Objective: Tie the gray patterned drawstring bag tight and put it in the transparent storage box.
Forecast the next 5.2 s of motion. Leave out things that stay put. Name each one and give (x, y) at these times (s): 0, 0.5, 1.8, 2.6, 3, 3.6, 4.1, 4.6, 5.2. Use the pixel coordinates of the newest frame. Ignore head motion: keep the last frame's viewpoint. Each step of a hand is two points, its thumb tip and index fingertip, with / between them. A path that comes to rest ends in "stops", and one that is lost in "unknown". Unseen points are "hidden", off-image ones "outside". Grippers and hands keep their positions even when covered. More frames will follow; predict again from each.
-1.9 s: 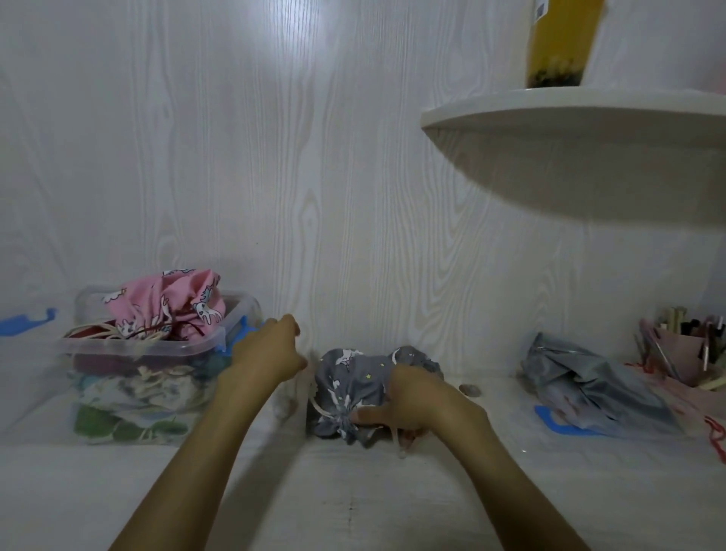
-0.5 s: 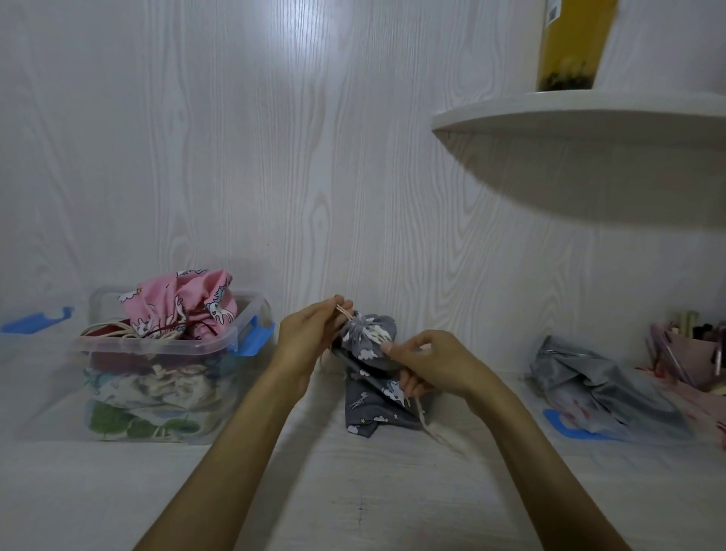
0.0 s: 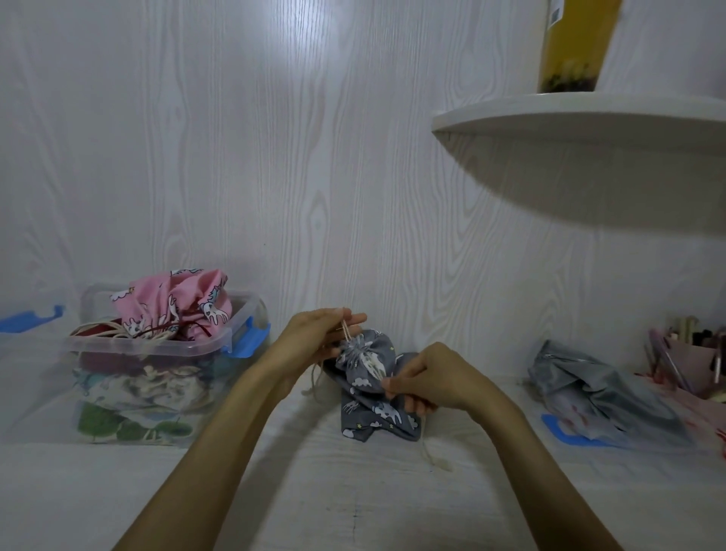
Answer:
gray patterned drawstring bag: (374, 389) (396, 412) (383, 397) (381, 396) (376, 403) (374, 399) (378, 395) (388, 400) (391, 403)
left hand: (343, 308)/(358, 314) (404, 400)/(412, 408) (367, 321)/(383, 345) (369, 323)/(386, 344) (381, 343)/(388, 358) (372, 353)/(378, 341) (358, 345)/(365, 335) (386, 336)/(382, 329) (387, 340)/(383, 338)
right hand: (378, 381)/(387, 400) (426, 340)/(454, 370) (441, 312)/(441, 330) (428, 306)/(425, 323) (376, 359)/(385, 360) (379, 344)/(365, 330) (386, 334)/(378, 330) (378, 347)/(360, 342) (432, 322)/(437, 327)

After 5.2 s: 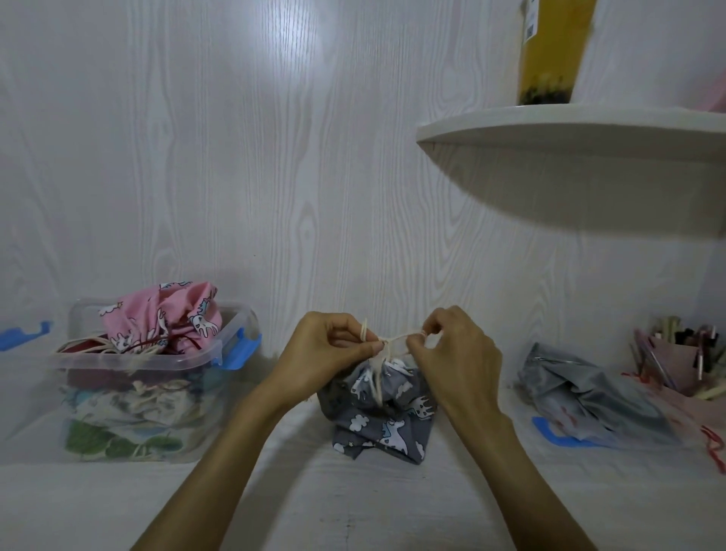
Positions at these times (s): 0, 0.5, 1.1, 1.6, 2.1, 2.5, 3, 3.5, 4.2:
gray patterned drawstring bag: (381, 411) (379, 409) (378, 405) (377, 396) (374, 396) (378, 416) (387, 438) (381, 428) (376, 410)
left hand: (376, 348)/(373, 346) (369, 350)/(365, 347) (365, 321)/(374, 324) (348, 314)/(350, 325) (334, 299)/(354, 300) (380, 367)/(396, 380) (422, 399)/(434, 433) (397, 363)/(407, 400) (370, 329)/(380, 355)
right hand: (421, 329)/(426, 333) (456, 373)/(459, 355) (389, 333)/(386, 333) (411, 335)/(412, 351) (396, 360)/(398, 377) (405, 338)/(429, 371) (385, 329)/(371, 328) (387, 379)/(378, 380) (382, 335)/(383, 336)

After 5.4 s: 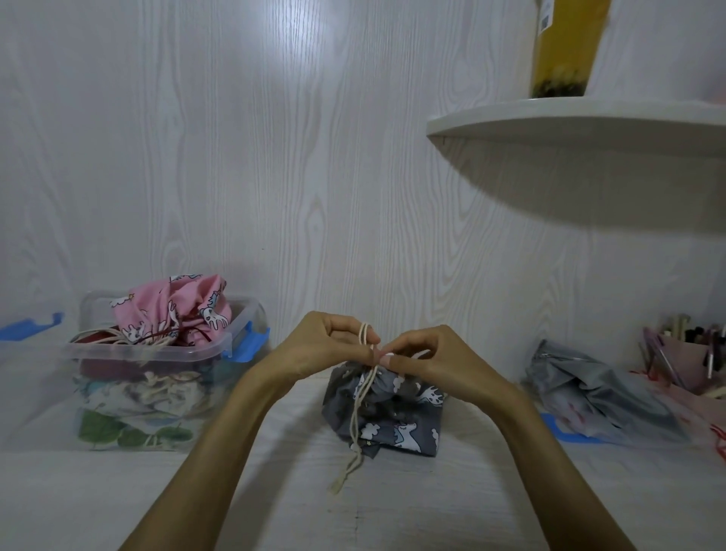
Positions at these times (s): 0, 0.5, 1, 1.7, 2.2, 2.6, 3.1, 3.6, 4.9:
gray patterned drawstring bag: (386, 411) (387, 409) (388, 409) (392, 401) (398, 408) (392, 418) (388, 416) (299, 268) (90, 311)
left hand: (382, 360)/(382, 346) (378, 342)/(369, 336) (395, 343)/(386, 342) (370, 324)/(364, 338) (378, 341)/(375, 357) (382, 390)/(376, 382) (394, 427)/(382, 391) (284, 268)/(287, 212) (197, 284)/(221, 282)
right hand: (380, 358)/(372, 358) (382, 355)/(377, 358) (385, 348)/(376, 346) (402, 322)/(407, 347) (425, 319)/(434, 367) (395, 384)/(416, 362) (416, 420)/(410, 404) (328, 271)/(325, 253) (277, 325)/(257, 325)

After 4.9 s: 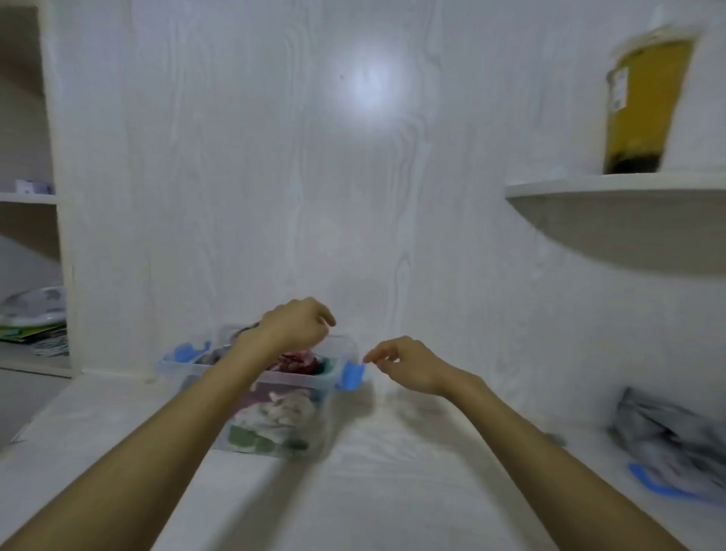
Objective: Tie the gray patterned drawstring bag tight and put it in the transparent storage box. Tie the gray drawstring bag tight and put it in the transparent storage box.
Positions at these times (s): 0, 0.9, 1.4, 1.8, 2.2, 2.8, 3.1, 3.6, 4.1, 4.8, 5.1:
plain gray drawstring bag: (675, 437) (690, 433) (682, 413) (570, 361) (479, 410) (476, 449) (481, 456) (469, 426) (467, 424) (466, 439) (467, 434)
translucent pouch with red drawstring: hidden (700, 474) (702, 463) (640, 446) (517, 471) (547, 475) stops
left hand: (321, 326)/(335, 324) (669, 451)/(636, 389) (629, 401)/(621, 395) (513, 356)/(526, 351) (430, 425)/(436, 416) (418, 409)/(436, 434) (445, 418)/(443, 418) (483, 386)/(485, 370) (447, 343)/(447, 346) (470, 403)/(450, 426) (455, 384)/(443, 403)
right hand: (381, 362)/(363, 361) (698, 466)/outside (722, 433)/outside (593, 371)/(600, 375) (522, 423)/(522, 419) (476, 414)/(475, 398) (466, 416)/(484, 435) (471, 361)/(467, 364) (475, 399)/(475, 386) (482, 398)/(474, 399) (499, 397)/(515, 428)

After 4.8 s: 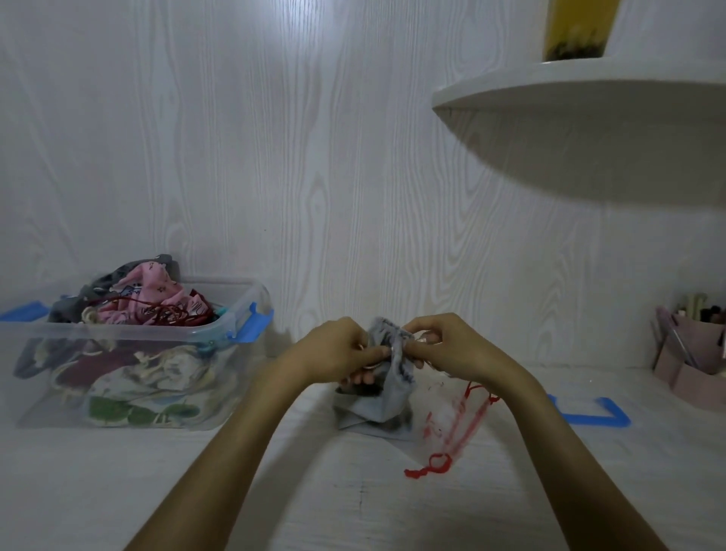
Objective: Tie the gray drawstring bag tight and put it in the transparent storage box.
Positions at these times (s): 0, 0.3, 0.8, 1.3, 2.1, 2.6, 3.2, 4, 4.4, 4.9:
plain gray drawstring bag: (378, 386) (378, 381) (420, 351) (406, 363) (401, 363) (395, 381) (394, 374) (394, 373) (393, 374) (385, 376)
left hand: (386, 347)/(364, 373) (368, 326)/(353, 348) (324, 272)/(350, 281) (386, 338)/(394, 309) (302, 265)/(293, 295) (349, 321)/(340, 311) (367, 308)/(366, 335) (368, 346)/(368, 336) (370, 318)/(367, 346) (359, 275)/(380, 275)
right hand: (399, 340)/(391, 342) (417, 337)/(433, 370) (485, 279)/(486, 301) (451, 282)/(462, 308) (530, 294)/(528, 308) (470, 327)/(465, 334) (421, 316)/(417, 333) (427, 296)/(441, 324) (417, 297)/(431, 326) (393, 323)/(407, 351)

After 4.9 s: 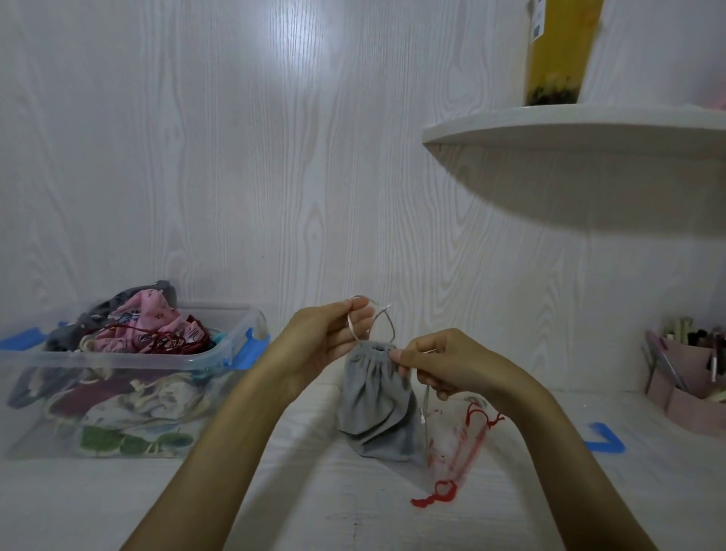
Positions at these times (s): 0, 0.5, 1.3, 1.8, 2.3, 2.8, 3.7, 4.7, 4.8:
plain gray drawstring bag: (379, 403) (386, 437) (383, 418) (380, 417) (379, 418) (381, 410) (378, 402) (375, 403) (371, 410)
left hand: (353, 303)/(373, 303) (428, 403)/(436, 415) (393, 346)/(393, 381) (388, 360)/(395, 350) (378, 354)/(378, 341) (388, 343)/(387, 332) (360, 308)/(366, 345) (331, 314)/(331, 325) (338, 312)/(336, 327)
right hand: (386, 350)/(400, 378) (422, 321)/(440, 357) (405, 368)/(397, 360) (406, 345)/(400, 360) (389, 374)/(386, 371) (383, 351)/(371, 365) (407, 308)/(409, 332) (417, 315)/(428, 330) (394, 325)/(411, 343)

